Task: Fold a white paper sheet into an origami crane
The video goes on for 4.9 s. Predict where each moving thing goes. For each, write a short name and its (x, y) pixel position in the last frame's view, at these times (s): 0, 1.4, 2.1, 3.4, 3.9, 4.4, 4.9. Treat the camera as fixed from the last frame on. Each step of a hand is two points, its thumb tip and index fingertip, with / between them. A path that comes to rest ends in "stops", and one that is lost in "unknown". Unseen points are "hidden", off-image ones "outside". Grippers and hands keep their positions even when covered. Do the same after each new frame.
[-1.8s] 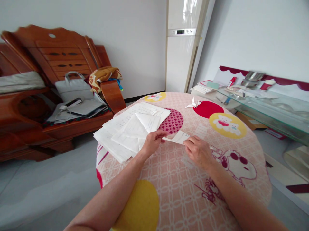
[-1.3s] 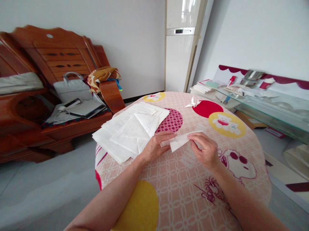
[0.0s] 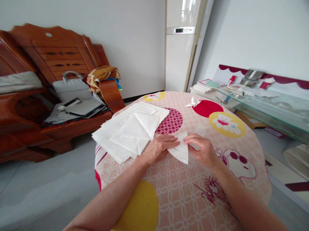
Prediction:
white square paper sheet: (180, 148) (181, 145) (180, 145) (181, 144) (180, 144) (178, 157) (178, 157)
left hand: (170, 147)/(181, 143) (174, 148)/(171, 153) (173, 143)/(174, 134) (173, 142)/(173, 134) (174, 141)/(175, 145) (166, 139)/(170, 136) (169, 136)/(173, 134)
right hand: (189, 144)/(185, 145) (185, 151)/(181, 147) (185, 147)/(183, 140) (185, 147)/(183, 140) (185, 142)/(185, 138) (184, 143)/(184, 142) (185, 143)/(184, 143)

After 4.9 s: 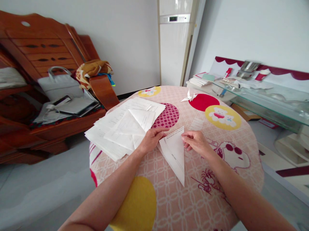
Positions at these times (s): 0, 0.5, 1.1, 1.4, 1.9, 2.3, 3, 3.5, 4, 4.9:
white square paper sheet: (175, 151) (180, 148) (182, 145) (183, 144) (179, 143) (177, 144) (178, 137) stops
left hand: (165, 132)/(169, 130) (179, 147)/(184, 135) (178, 154)/(184, 144) (181, 172)/(186, 144) (165, 148)/(179, 142) (162, 148)/(177, 142) (167, 138)/(157, 144) (165, 135)/(165, 130) stops
right hand: (182, 138)/(181, 137) (183, 133)/(179, 132) (193, 136)/(190, 128) (195, 136)/(190, 130) (193, 134)/(192, 125) (187, 161)/(179, 140) (189, 140)/(191, 144) (188, 137)/(183, 134) stops

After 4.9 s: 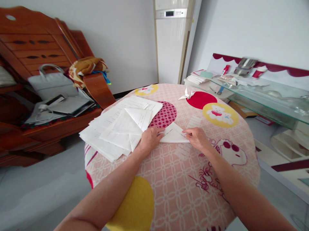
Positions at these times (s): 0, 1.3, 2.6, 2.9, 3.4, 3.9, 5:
left hand: (162, 134)/(163, 129) (174, 139)/(177, 132) (174, 139)/(177, 131) (175, 140)/(177, 131) (166, 141)/(171, 133) (151, 143)/(166, 137) (161, 140)/(163, 124)
right hand: (186, 135)/(182, 132) (194, 138)/(189, 135) (202, 142)/(200, 144) (188, 137)/(187, 138) (184, 143)/(183, 144) (184, 143)/(183, 144) (188, 134)/(184, 130)

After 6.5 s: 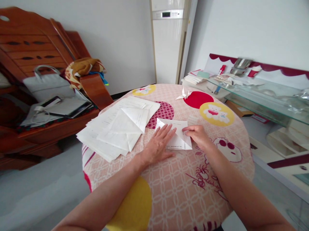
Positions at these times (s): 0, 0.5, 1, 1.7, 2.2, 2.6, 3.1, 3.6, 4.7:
left hand: (173, 151)/(175, 129) (160, 143)/(172, 134) (160, 138)/(167, 125) (161, 147)/(169, 145) (160, 132)/(157, 138) (156, 134)/(152, 121) (157, 133)/(157, 129) stops
right hand: (186, 134)/(182, 131) (189, 131)/(183, 128) (184, 142)/(176, 123) (184, 146)/(175, 139) (184, 134)/(185, 138) (185, 133)/(183, 122) (186, 131)/(181, 128) stops

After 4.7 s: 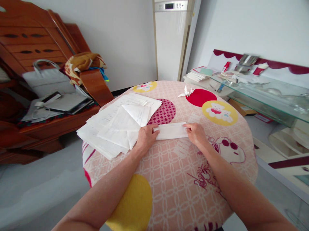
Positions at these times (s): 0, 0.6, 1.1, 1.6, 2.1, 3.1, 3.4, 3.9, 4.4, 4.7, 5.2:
left hand: (157, 131)/(157, 126) (157, 131)/(157, 126) (157, 131)/(158, 126) (159, 134)/(169, 131) (164, 139)/(176, 139) (165, 140)/(176, 139) (166, 140)/(175, 139) (160, 141)/(169, 141) (148, 137)/(151, 142) (154, 129)/(158, 120) (160, 132)/(161, 121)
right hand: (187, 129)/(183, 125) (187, 129)/(183, 125) (187, 128)/(183, 126) (187, 129)/(183, 126) (187, 129)/(183, 127) (185, 138)/(182, 138) (197, 134)/(194, 135) (182, 135)/(180, 134) (183, 134)/(181, 131) (187, 130)/(187, 126) (182, 126)/(180, 120)

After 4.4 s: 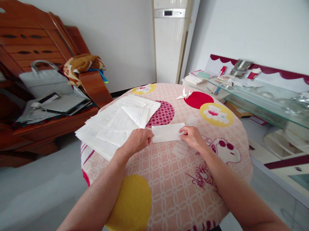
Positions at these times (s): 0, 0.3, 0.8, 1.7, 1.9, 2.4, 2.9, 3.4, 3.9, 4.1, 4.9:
white square paper sheet: (168, 133) (169, 132) (169, 133) (180, 132) (178, 132) (175, 138) (174, 135) stops
left hand: (147, 138)/(150, 143) (153, 130)/(157, 121) (159, 133)/(160, 122) (162, 141)/(164, 132) (163, 137)/(163, 133) (162, 142)/(171, 138) unknown
right hand: (181, 135)/(180, 132) (185, 131)/(185, 128) (180, 128)/(178, 122) (192, 127)/(191, 125) (196, 126)/(195, 122) (184, 136)/(184, 136) (188, 142)/(186, 143) (186, 134)/(184, 124) (187, 135)/(184, 132) stops

